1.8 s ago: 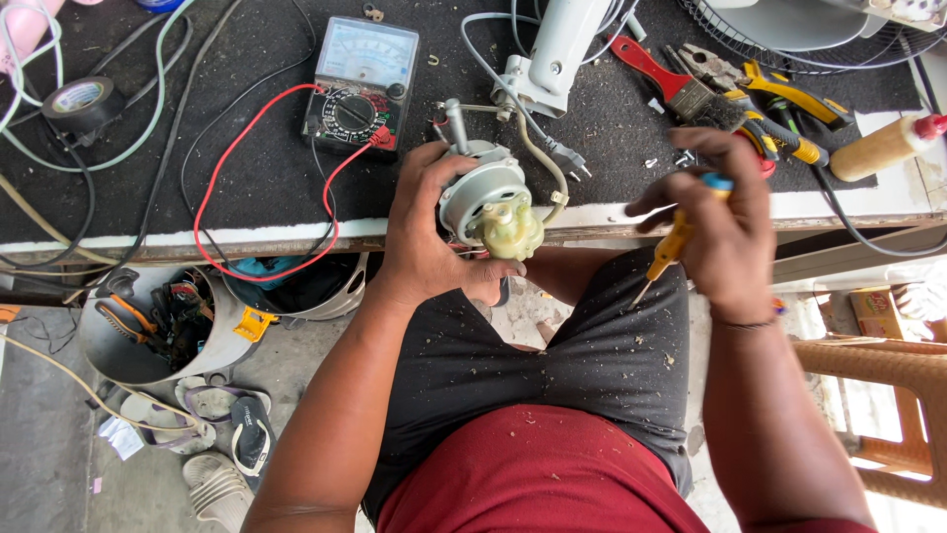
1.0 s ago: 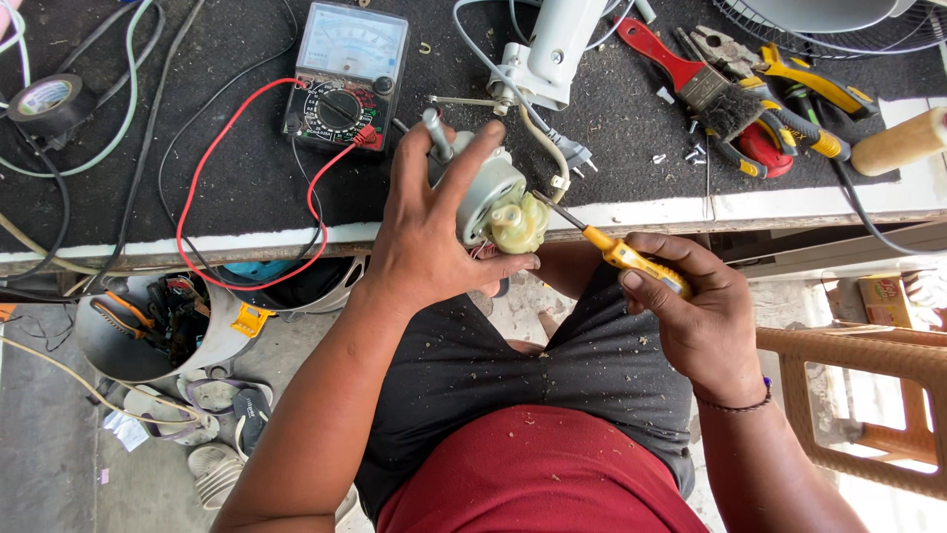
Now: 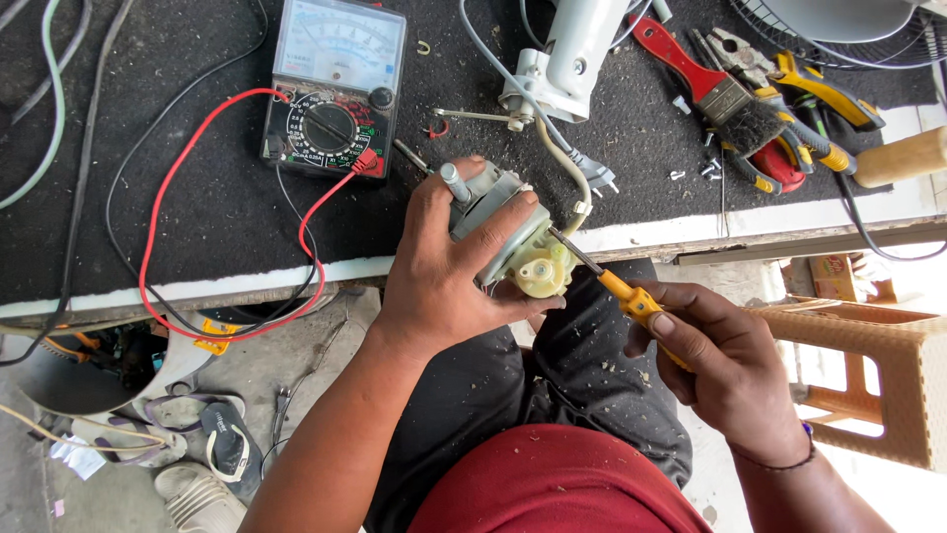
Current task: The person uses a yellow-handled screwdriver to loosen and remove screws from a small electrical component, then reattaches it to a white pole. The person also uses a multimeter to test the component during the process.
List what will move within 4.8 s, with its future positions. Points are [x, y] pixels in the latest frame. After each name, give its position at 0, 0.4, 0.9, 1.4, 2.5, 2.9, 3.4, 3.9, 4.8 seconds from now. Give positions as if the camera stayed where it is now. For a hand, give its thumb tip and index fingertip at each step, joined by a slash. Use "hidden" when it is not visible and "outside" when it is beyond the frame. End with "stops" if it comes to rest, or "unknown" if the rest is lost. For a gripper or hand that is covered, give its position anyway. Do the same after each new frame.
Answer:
yellow-handled screwdriver: [632, 301] [651, 306] [664, 298] [641, 272] [650, 259] [661, 267] [660, 269] [658, 267] [650, 269]
grey fan motor with cream gearbox: [509, 232] [535, 258] [536, 242] [526, 231] [518, 222] [522, 226] stops
left hand: [563, 300]/[528, 200] [595, 313]/[559, 222] [594, 293]/[561, 210] [566, 292]/[552, 185] [523, 277]/[562, 203] stops
right hand: [659, 319]/[632, 296] [678, 325]/[665, 304] [662, 319]/[663, 279] [668, 278]/[649, 290] [677, 271]/[668, 234] [669, 294]/[679, 265] [666, 295]/[687, 281] [665, 290]/[683, 231] [684, 276]/[659, 289]

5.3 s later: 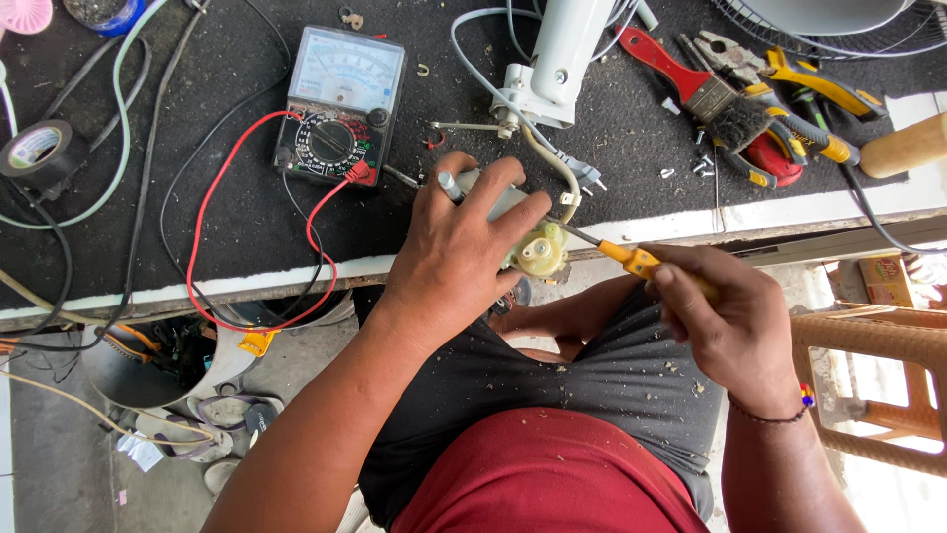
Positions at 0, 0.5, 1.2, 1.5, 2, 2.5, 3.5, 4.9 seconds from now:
yellow-handled screwdriver: [636, 261] [632, 262] [667, 227] [591, 197] [579, 182] [574, 179] [603, 184] [617, 182]
left hand: [511, 271]/[539, 204] [517, 274]/[538, 206] [516, 276]/[548, 178] [522, 282]/[551, 167] [519, 280]/[545, 175] [519, 283]/[548, 181] [516, 284]/[535, 201] [538, 184]/[547, 201]
right hand: [662, 271]/[647, 258] [640, 281]/[640, 259] [656, 255]/[656, 222] [550, 215]/[570, 233] [545, 219]/[565, 223] [541, 220]/[570, 223] [577, 202]/[587, 208] [573, 212]/[580, 201]

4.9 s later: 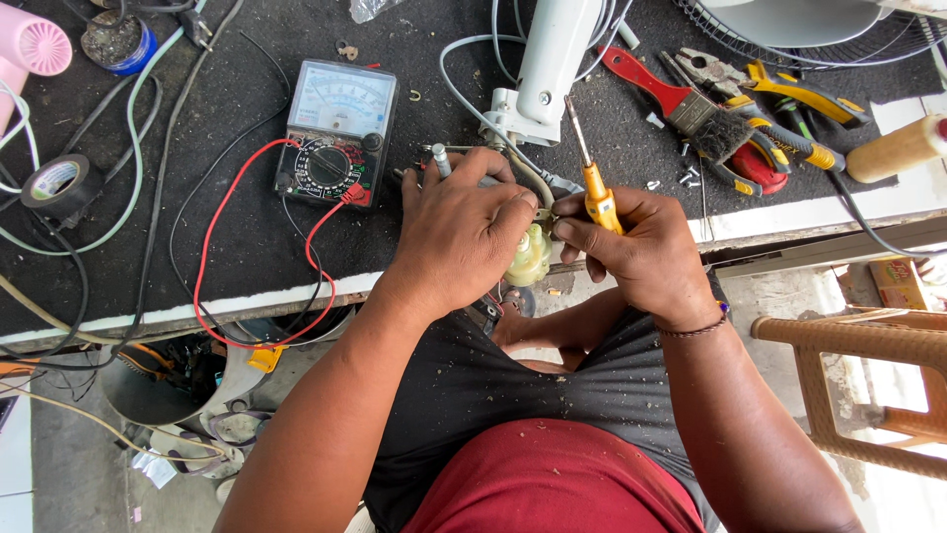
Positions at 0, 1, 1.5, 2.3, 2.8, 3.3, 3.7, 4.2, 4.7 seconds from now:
yellow-handled screwdriver: [598, 197] [581, 196] [576, 203] [568, 198] [562, 200] [582, 194] [586, 205] [580, 214] [572, 234]
grey fan motor with cream gearbox: [500, 230] [502, 232] [500, 235] [500, 237] [498, 237] [498, 240] [495, 240] [493, 245] [497, 252]
left hand: [520, 202]/[533, 217] [527, 197]/[530, 219] [523, 210]/[528, 212] [532, 208]/[532, 205] [531, 208]/[531, 212] [538, 201]/[532, 212] [514, 306]/[520, 200] [506, 308]/[522, 209] [512, 308]/[513, 218]
right hand: [557, 226]/[564, 216] [549, 224]/[554, 210] [547, 229]/[550, 216] [552, 235]/[555, 225] [552, 229]/[561, 223] [544, 226]/[557, 204] [543, 232]/[561, 204] [544, 251]/[558, 213] [553, 248]/[560, 220]

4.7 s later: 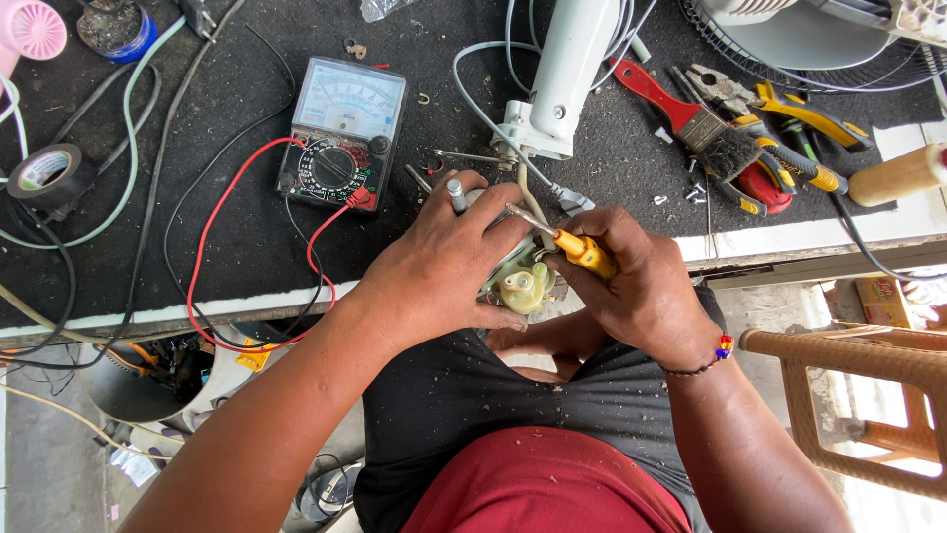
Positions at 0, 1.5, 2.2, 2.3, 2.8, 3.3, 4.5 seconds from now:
yellow-handled screwdriver: [580, 249] [576, 260] [605, 225] [605, 230] [640, 322] [611, 323] [635, 305]
left hand: [516, 321]/[521, 231] [516, 316]/[522, 217] [525, 317]/[560, 236] [528, 316]/[564, 235] [521, 317]/[554, 231] stops
right hand: [560, 262]/[569, 234] [552, 260]/[570, 252] [551, 253]/[599, 221] [555, 253]/[596, 224] [635, 347]/[635, 305] [605, 346]/[602, 302] [683, 343]/[682, 310]

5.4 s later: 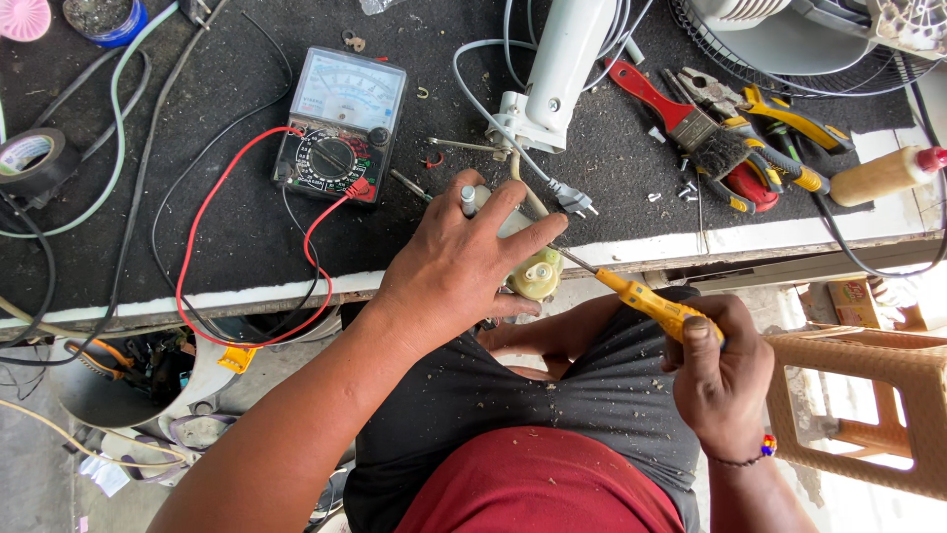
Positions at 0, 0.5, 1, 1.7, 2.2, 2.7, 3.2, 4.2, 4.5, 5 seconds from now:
right hand: [704, 318]/[682, 320] [680, 330]/[695, 315] [678, 343]/[716, 311] [678, 343]/[708, 315] [695, 335]/[682, 305] [680, 339]/[705, 315] [664, 357]/[698, 314] [674, 333]/[690, 307] [655, 338]/[667, 317] [657, 332]/[640, 298]

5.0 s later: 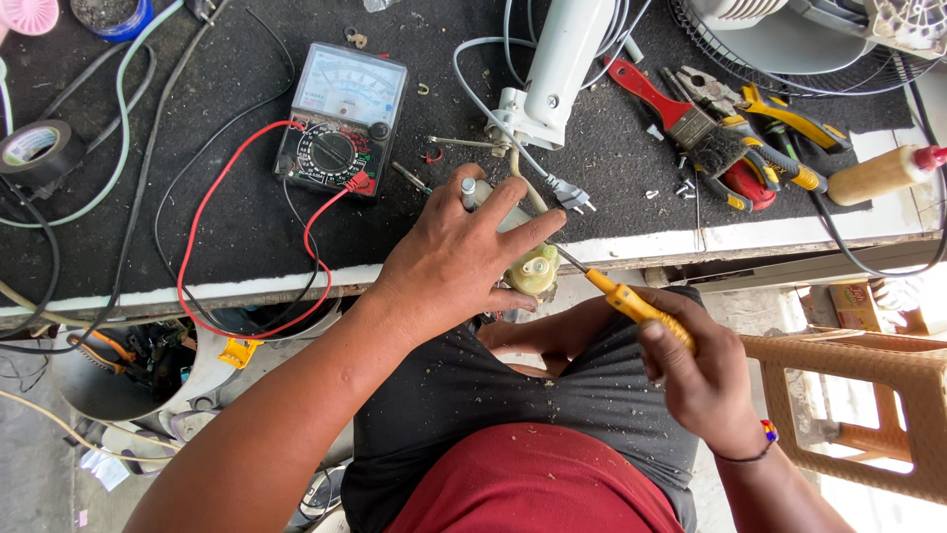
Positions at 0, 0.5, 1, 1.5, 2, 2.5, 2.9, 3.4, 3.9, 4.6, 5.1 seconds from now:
yellow-handled screwdriver: [621, 298] [615, 295] [616, 296] [619, 267] [609, 221] [625, 256] [627, 280] [594, 316] [658, 226] [616, 176] [614, 202]
grey fan motor with cream gearbox: [511, 240] [510, 238] [509, 235] [509, 241] [517, 225] [515, 212] [505, 215] [514, 218] [522, 221] [529, 220] [520, 221]
small black capacitor with red wires: hidden hidden [495, 347] [495, 347] [495, 347] [495, 347] [495, 347] [557, 358] [614, 270] [560, 221] [557, 220]
left hand: [520, 308]/[558, 214] [524, 300]/[557, 211] [530, 300]/[569, 186] [463, 242]/[528, 199] [504, 288]/[538, 182] [526, 249]/[507, 161] [511, 229]/[491, 155] [529, 229]/[501, 168] [512, 226]/[551, 156] [550, 201]/[553, 179] [546, 199]/[545, 177]
right hand: [651, 325]/[635, 292] [619, 320]/[623, 276] [636, 314]/[605, 282] [550, 292]/[575, 241] [562, 234]/[567, 212] [595, 258]/[582, 242] [597, 290]/[580, 266] [557, 342]/[570, 311] [617, 241]/[599, 220] [573, 190]/[573, 176] [560, 211]/[574, 181]

